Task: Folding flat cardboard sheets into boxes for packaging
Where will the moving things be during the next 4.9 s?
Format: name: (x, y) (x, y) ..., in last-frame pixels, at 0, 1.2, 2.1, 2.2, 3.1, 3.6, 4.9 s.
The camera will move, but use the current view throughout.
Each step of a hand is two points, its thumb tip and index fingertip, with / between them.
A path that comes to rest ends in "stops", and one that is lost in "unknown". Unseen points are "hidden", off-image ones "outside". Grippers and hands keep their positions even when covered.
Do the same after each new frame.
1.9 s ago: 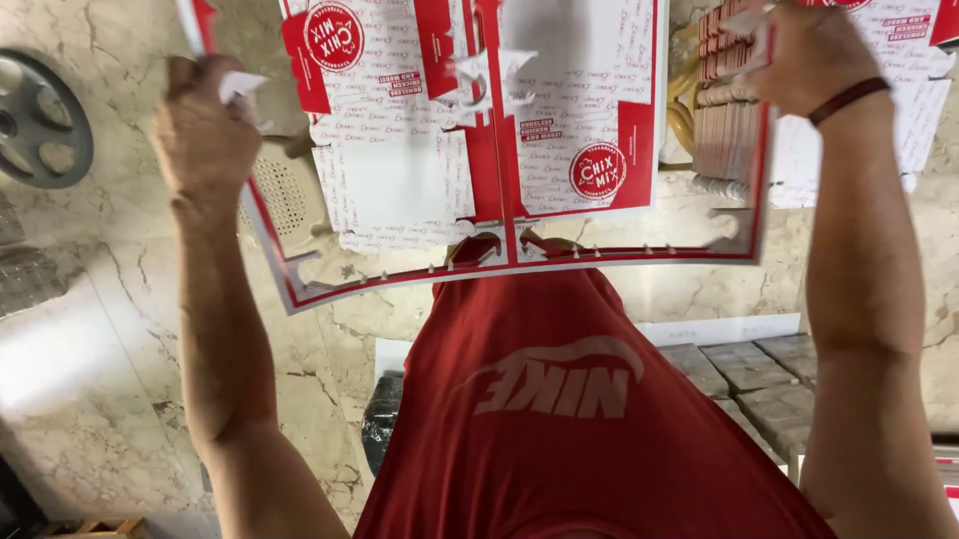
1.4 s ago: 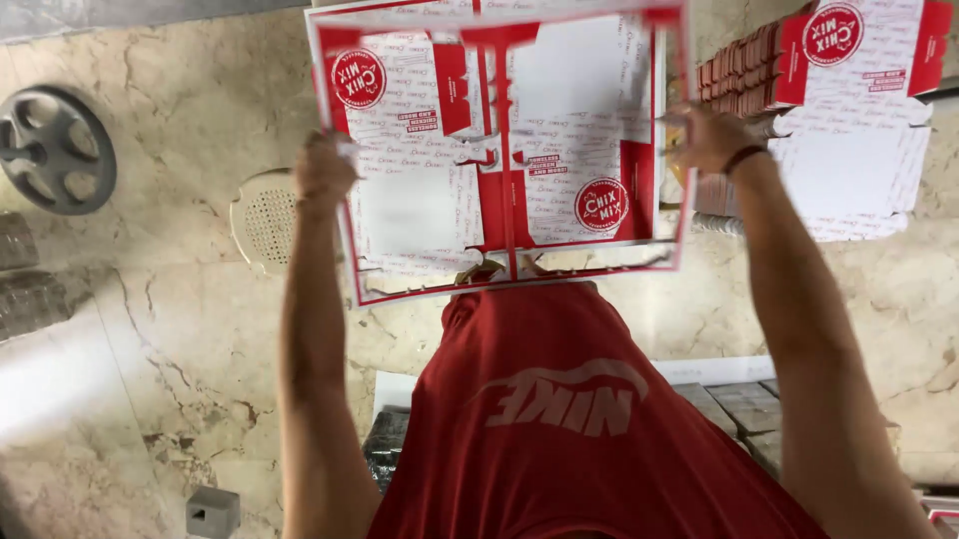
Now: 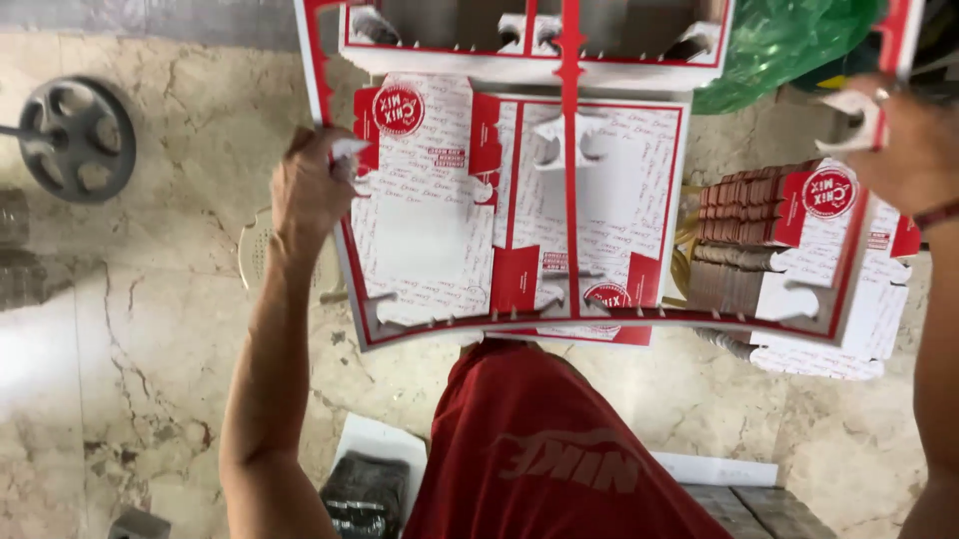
red and white cardboard offcut frame: (569, 138) outside outside stops
flat die-cut box blank: (424, 202) (424, 202) (424, 202) (424, 202) (421, 211) (422, 221) (410, 236)
left hand: (346, 152)/(357, 135) outside outside (359, 176)/(298, 131) (407, 340)/(398, 307) (346, 247)/(333, 209) (386, 147)/(376, 136)
right hand: (836, 141)/(842, 92) outside (684, 42)/outside (555, 206)/(580, 168) (467, 204)/(505, 168) (450, 197)/(477, 146) (448, 324)/(452, 317)

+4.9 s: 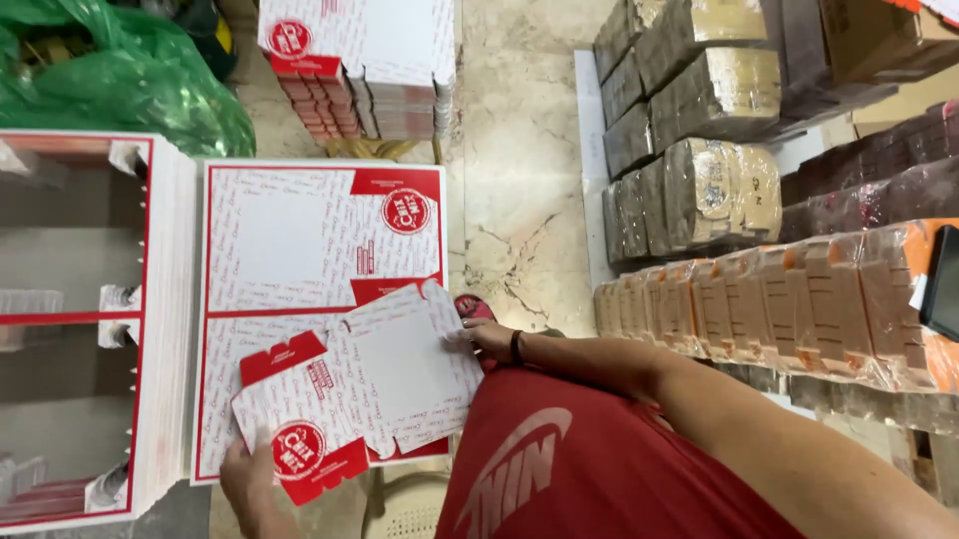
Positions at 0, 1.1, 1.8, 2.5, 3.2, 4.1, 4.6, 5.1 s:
flat die-cut box blank: (364, 389) (419, 248) outside outside (365, 12) stops
left hand: (260, 422)/(254, 435) (347, 348)/(315, 328) outside (317, 74)/(275, 50) (384, 434)/(382, 449) stops
right hand: (447, 340)/(444, 338) (480, 191)/(480, 195) (467, 13)/(477, 23) (444, 5)/outside (434, 177)/(432, 161) (430, 168)/(432, 157) (431, 165)/(431, 154) (390, 186)/(401, 173)

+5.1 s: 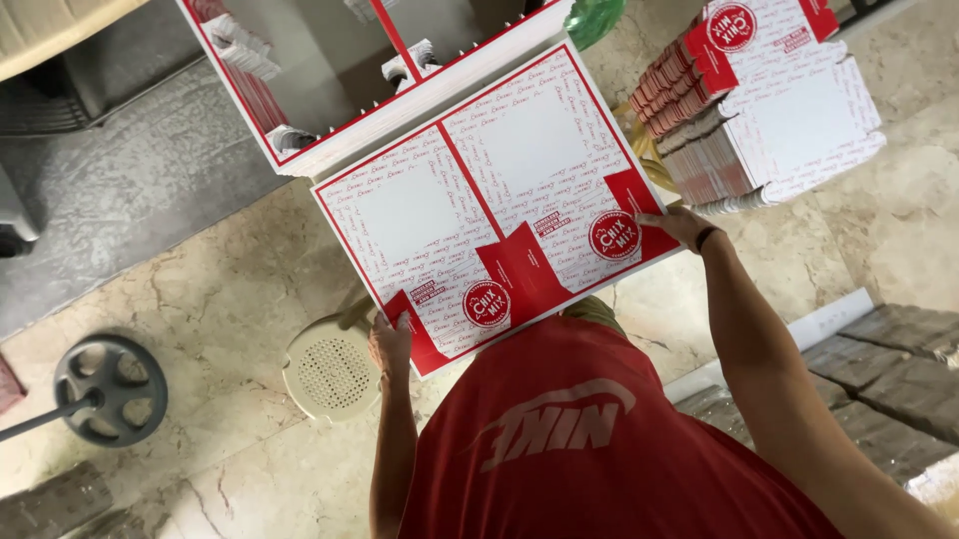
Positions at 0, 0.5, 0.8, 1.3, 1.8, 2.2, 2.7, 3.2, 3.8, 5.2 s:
printed two-panel cardboard sheet: (491, 213) (492, 218) (489, 217) (488, 223) (495, 225) (508, 244) (513, 234) (517, 232) (514, 214) (484, 235)
left hand: (404, 314)/(392, 315) (406, 315)/(391, 316) (408, 316)/(391, 314) (407, 318)/(386, 313) (402, 335)/(385, 321) (422, 376)/(399, 360) (650, 247)/(610, 181) (605, 207)/(604, 168) (594, 215)/(616, 160) (535, 276)/(536, 214)
right hand: (626, 219)/(642, 217) (629, 224)/(652, 222) (631, 217)/(657, 194) (616, 212)/(632, 206) (630, 231)/(635, 232) (648, 254)/(649, 266) (650, 261)/(673, 281) (646, 195)/(636, 216) (640, 175)/(639, 204) (563, 312)/(560, 313)

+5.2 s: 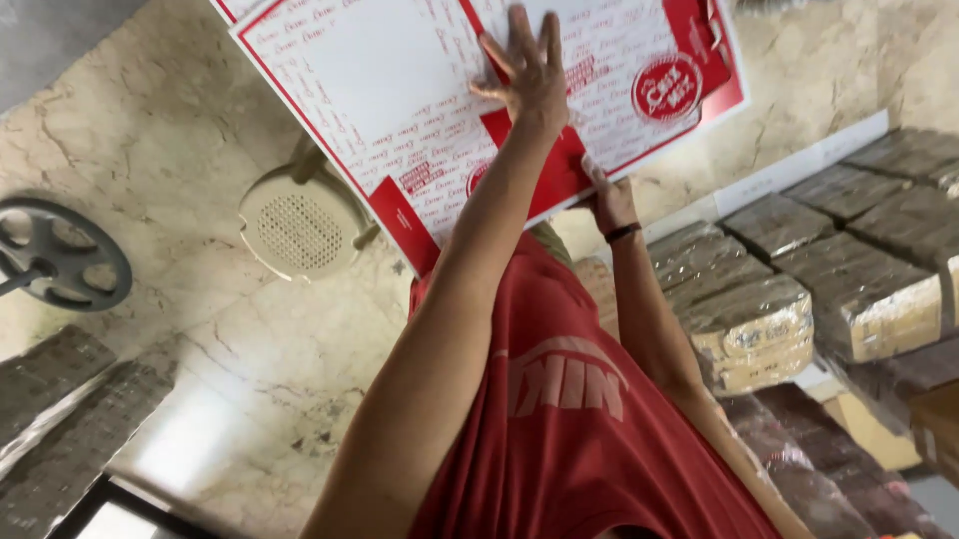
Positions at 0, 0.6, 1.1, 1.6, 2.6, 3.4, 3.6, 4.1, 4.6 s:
printed two-panel cardboard sheet: (482, 52) (490, 63) (497, 67) (502, 90) (499, 75) (488, 64) (487, 60) (511, 75) (500, 80)
left hand: (545, 112)/(552, 13) (566, 119)/(581, 24) (555, 116)/(582, 31) (545, 104)/(591, 27) (486, 179)/(489, 102) (472, 100)/(542, 49) (478, 103)/(541, 51) (425, 203)/(432, 133) (427, 196)/(422, 128)
right hand: (583, 161)/(576, 161) (591, 162)/(584, 184) (607, 171)/(587, 170) (563, 180)/(548, 181) (514, 212)/(522, 219) (545, 150)/(534, 146) (540, 173)/(538, 170) (459, 238)/(456, 248) (452, 246)/(445, 245)

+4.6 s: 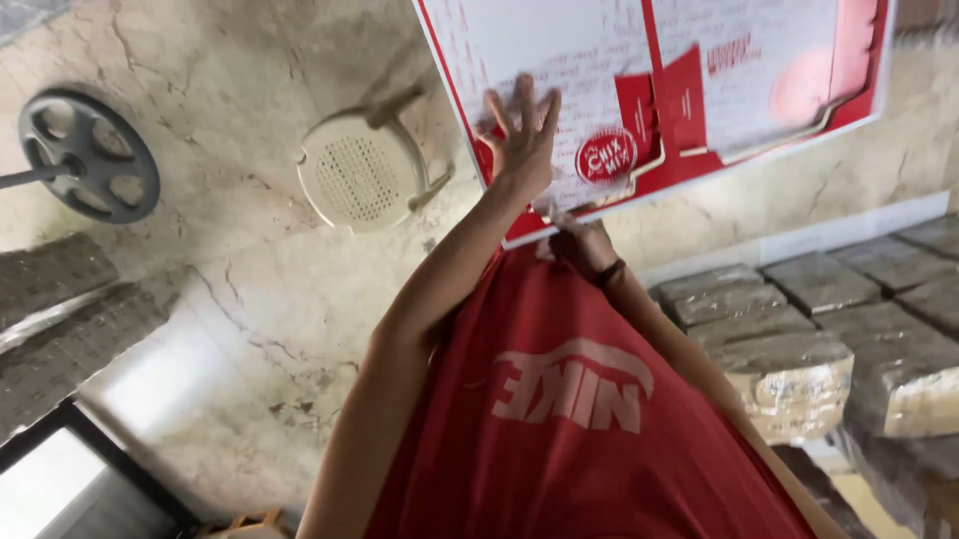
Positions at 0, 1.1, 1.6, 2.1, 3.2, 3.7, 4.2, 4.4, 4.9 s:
printed two-panel cardboard sheet: (652, 37) outside outside outside (674, 3) outside outside outside outside
left hand: (528, 150)/(550, 75) (516, 139)/(517, 149) (483, 125)/(499, 128) (473, 124)/(495, 132) (510, 157)/(493, 143) (622, 41)/outside (585, 49)/outside (570, 48)/outside (622, 36)/outside
right hand: (547, 205)/(536, 205) (521, 143)/(535, 161) (490, 95)/(516, 113) (477, 104)/(509, 125) (659, 95)/(666, 120) (675, 41)/(670, 84) (688, 36)/(698, 58) (727, 28)/(743, 58) (672, 57)/(666, 92)

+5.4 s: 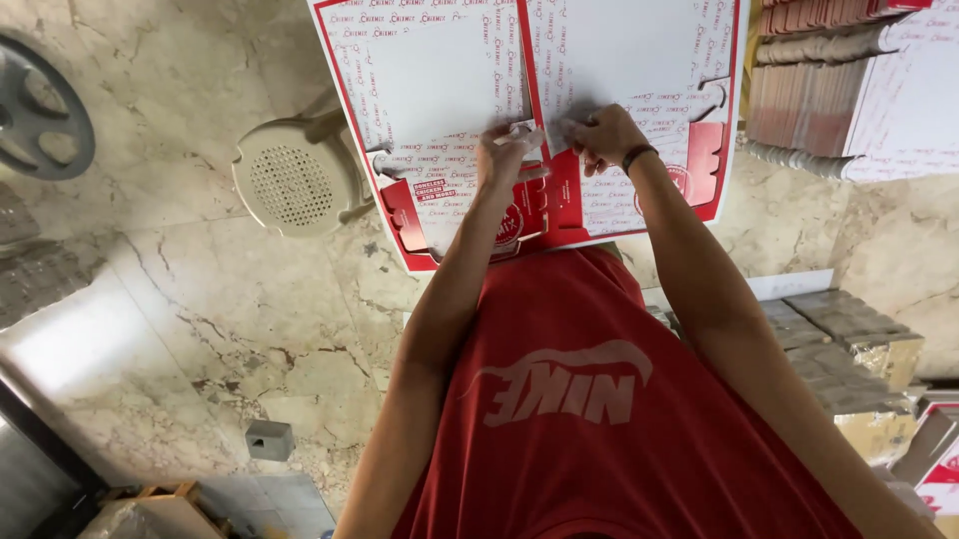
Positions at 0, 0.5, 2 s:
left hand: (544, 128)/(517, 130) (559, 128)/(552, 141) (571, 133)/(559, 156)
right hand: (569, 127)/(575, 154) (557, 131)/(578, 147) (542, 123)/(562, 139)

